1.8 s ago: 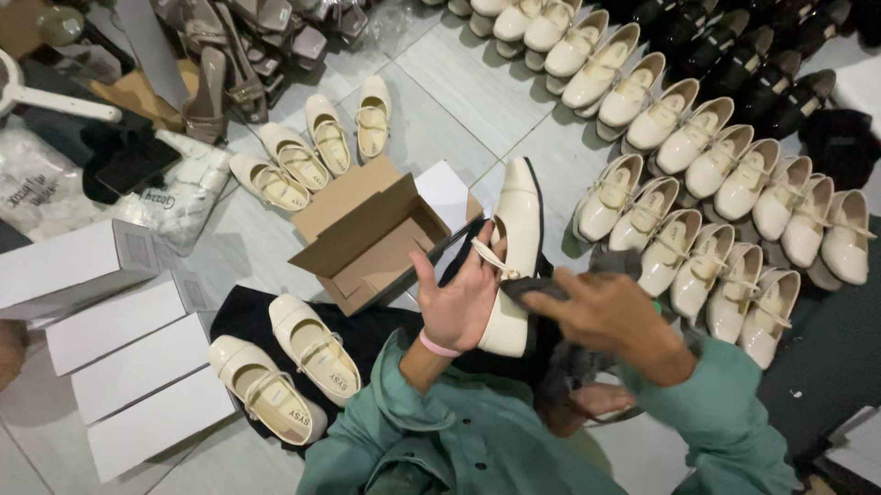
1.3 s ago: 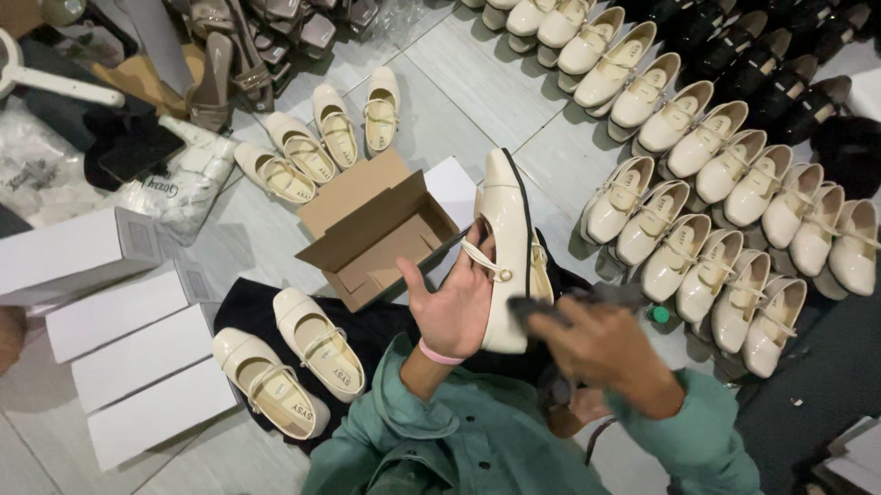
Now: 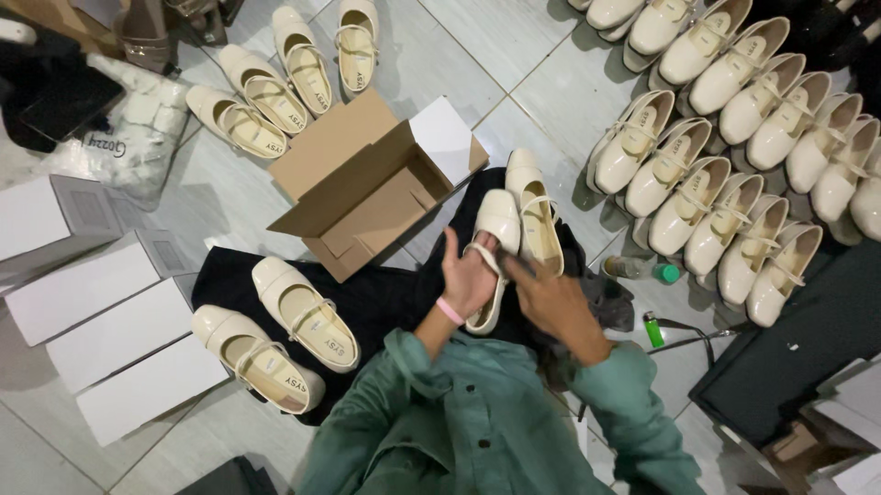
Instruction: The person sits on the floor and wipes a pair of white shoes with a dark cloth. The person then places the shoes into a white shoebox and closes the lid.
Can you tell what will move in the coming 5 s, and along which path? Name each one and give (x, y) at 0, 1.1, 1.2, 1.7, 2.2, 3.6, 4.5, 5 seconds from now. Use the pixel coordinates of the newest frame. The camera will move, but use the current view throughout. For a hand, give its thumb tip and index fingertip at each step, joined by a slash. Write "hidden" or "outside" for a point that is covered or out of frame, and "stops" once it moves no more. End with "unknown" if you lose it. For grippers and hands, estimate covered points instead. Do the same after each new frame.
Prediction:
cream Mary Jane shoe: (491, 257) (499, 253) (500, 254) (506, 262) (506, 264) (511, 249) (491, 268) (501, 260)
dark grey cloth: (575, 292) (578, 279) (579, 282) (581, 285) (582, 286) (583, 254) (598, 286) (610, 282)
left hand: (447, 233)/(501, 223) (550, 305)/(523, 251) (551, 305)/(523, 250) (542, 306)/(528, 266) (539, 317)/(517, 276) (453, 284)/(517, 234) (494, 344)/(516, 260) (417, 298)/(495, 250)
right hand: (522, 288)/(508, 261) (550, 256)/(545, 242) (550, 257)/(546, 243) (554, 251)/(545, 237) (543, 265)/(535, 247) (563, 236)/(560, 230) (558, 275)/(559, 270) (571, 258)/(571, 246)

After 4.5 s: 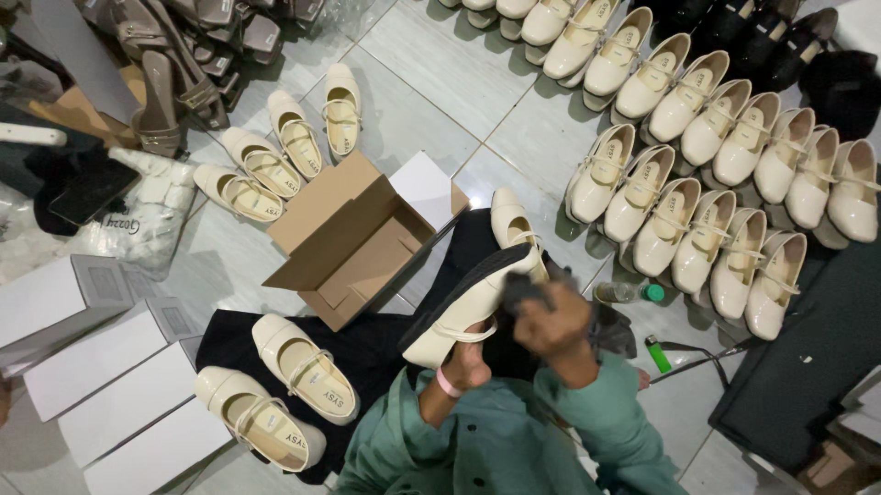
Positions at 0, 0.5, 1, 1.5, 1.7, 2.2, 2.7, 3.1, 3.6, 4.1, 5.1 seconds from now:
cream Mary Jane shoe: (467, 305) (475, 296) (453, 321) (456, 317) (463, 309) (461, 322) (441, 325) (452, 309) (463, 319) (464, 324) (430, 325)
dark grey cloth: (564, 311) (575, 306) (572, 316) (573, 317) (567, 320) (564, 327) (572, 324) (571, 317) (571, 344) (554, 319) (570, 320)
left hand: (475, 379)/(492, 295) (398, 341)/(470, 288) (504, 392)/(492, 305) (428, 362)/(479, 304) (374, 320)/(460, 288) (368, 323)/(455, 297) (456, 377)/(471, 321) (367, 309)/(443, 275) (376, 310)/(455, 293) (389, 309)/(469, 300) (465, 358)/(465, 305)
right hand: (526, 304)/(525, 300) (536, 288)/(533, 275) (525, 313)/(523, 301) (525, 311)/(526, 306) (510, 338)/(521, 333) (498, 350)/(510, 350) (531, 327)/(527, 310) (579, 297)/(594, 298) (581, 340)/(602, 337) (488, 355)/(514, 331) (515, 317)/(544, 321)

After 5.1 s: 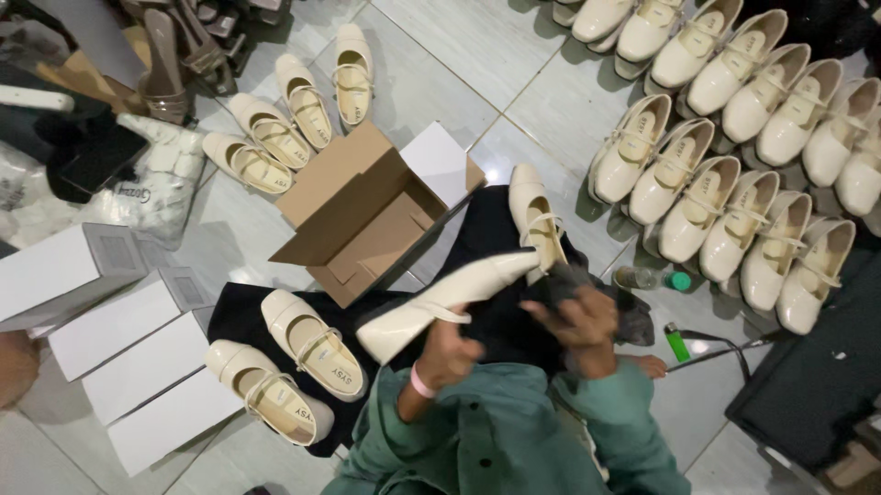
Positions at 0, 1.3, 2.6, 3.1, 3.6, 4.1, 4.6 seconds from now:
cream Mary Jane shoe: (443, 302) (448, 319) (477, 298) (484, 304) (487, 310) (496, 316) (493, 315)
dark grey cloth: (589, 302) (600, 322) (608, 316) (576, 302) (572, 296) (568, 320) (569, 314)
small clear bottle with green cap: (652, 279) (666, 285) (674, 295) (656, 286) stops
left hand: (479, 338)/(480, 283) (417, 286)/(438, 289) (466, 285)/(478, 271) (479, 277)/(490, 275) (472, 278)/(481, 310) (503, 278)/(508, 299) (502, 282)/(506, 282)
right hand: (532, 297)/(562, 302) (684, 276)/(749, 301) (674, 312)/(675, 315) (513, 338)/(504, 322) (503, 340)/(490, 327) (497, 386)/(486, 373) (528, 374)/(506, 363)

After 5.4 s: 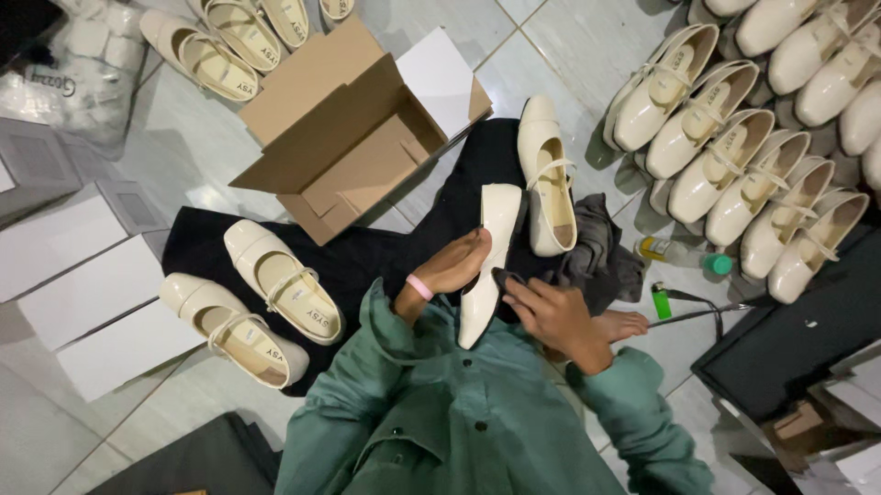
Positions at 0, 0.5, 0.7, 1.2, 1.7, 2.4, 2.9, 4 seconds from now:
cream Mary Jane shoe: (490, 263) (489, 254) (506, 237) (514, 235) (515, 222) (500, 226) (493, 222) (463, 216)
dark grey cloth: (589, 264) (587, 253) (591, 242) (585, 228) (599, 244) (594, 256) (585, 254) (557, 265)
left hand: (488, 229)/(494, 239) (476, 223)/(492, 210) (442, 195)/(506, 193) (440, 193)/(523, 163) (472, 291)/(523, 202) (464, 308)/(487, 213) (438, 290)/(482, 202) (381, 238)/(442, 175)
right hand: (510, 296)/(509, 275) (523, 284)/(525, 266) (526, 246)/(531, 235) (539, 234)/(545, 230) (548, 254)/(564, 255) (532, 268)/(555, 277) (521, 273)/(538, 274) (490, 276)/(500, 267)

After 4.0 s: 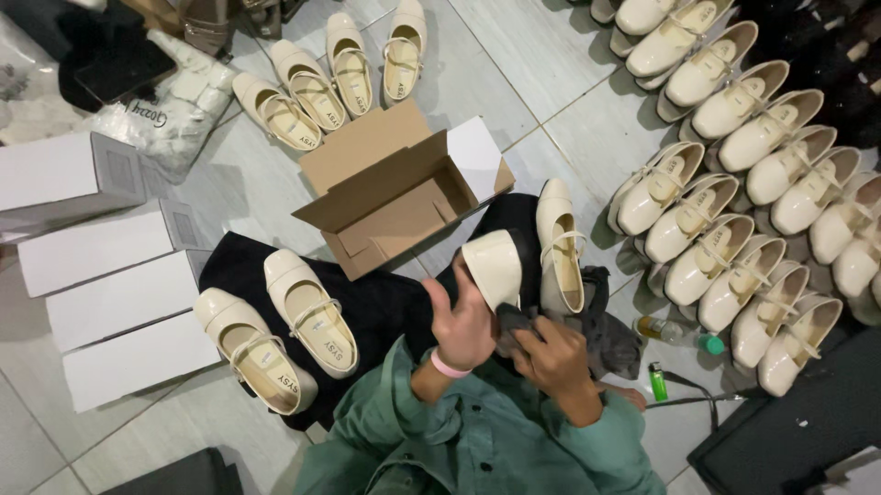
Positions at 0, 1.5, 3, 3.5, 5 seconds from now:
cream Mary Jane shoe: (496, 278) (449, 292) (463, 224) (358, 265) (378, 272)
cream Mary Jane shoe: (255, 351) (255, 351) (242, 351) (239, 357) (372, 377)
left hand: (422, 285)/(481, 241) (292, 328)/(317, 247) (273, 333)/(256, 332) (266, 377)/(243, 376) (285, 366)/(325, 349)
right hand: (507, 338)/(519, 331) (447, 358)/(455, 314) (472, 261)/(448, 250) (371, 296)/(350, 284) (396, 287)/(377, 290)

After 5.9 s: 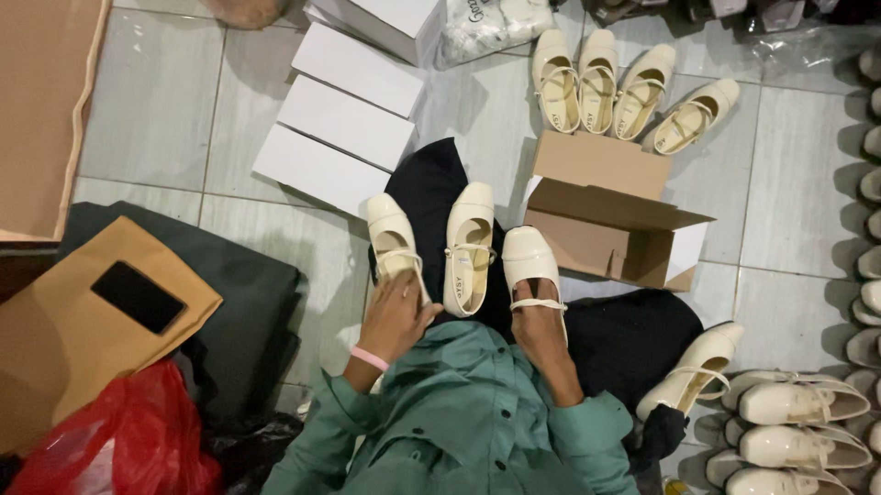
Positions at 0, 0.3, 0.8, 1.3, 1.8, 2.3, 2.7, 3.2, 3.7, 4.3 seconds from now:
cream Mary Jane shoe: (533, 278) (541, 275) (576, 241) (497, 273) (500, 274) (505, 274) (501, 278) (497, 280) (496, 290) (628, 335)
cream Mary Jane shoe: (396, 254) (402, 250) (408, 339) (469, 327) (479, 321) (486, 322) (483, 320) (483, 318) (493, 316) (609, 361)
left hand: (441, 308)/(416, 275) (449, 303)/(422, 265) (380, 357)/(415, 334) (457, 338)/(457, 291) (449, 360)/(499, 276) (447, 357)/(493, 268) (436, 368)/(494, 281) (436, 348)/(478, 283) (435, 331)/(481, 291) (546, 341)/(582, 282)
right hand: (518, 300)/(518, 280) (525, 294)/(526, 271) (568, 272)/(547, 243) (499, 306)/(488, 288) (500, 315)/(486, 294) (523, 348)/(550, 268) (522, 341)/(532, 272) (525, 342)/(532, 269) (523, 327)/(531, 276) (641, 418)/(683, 348)

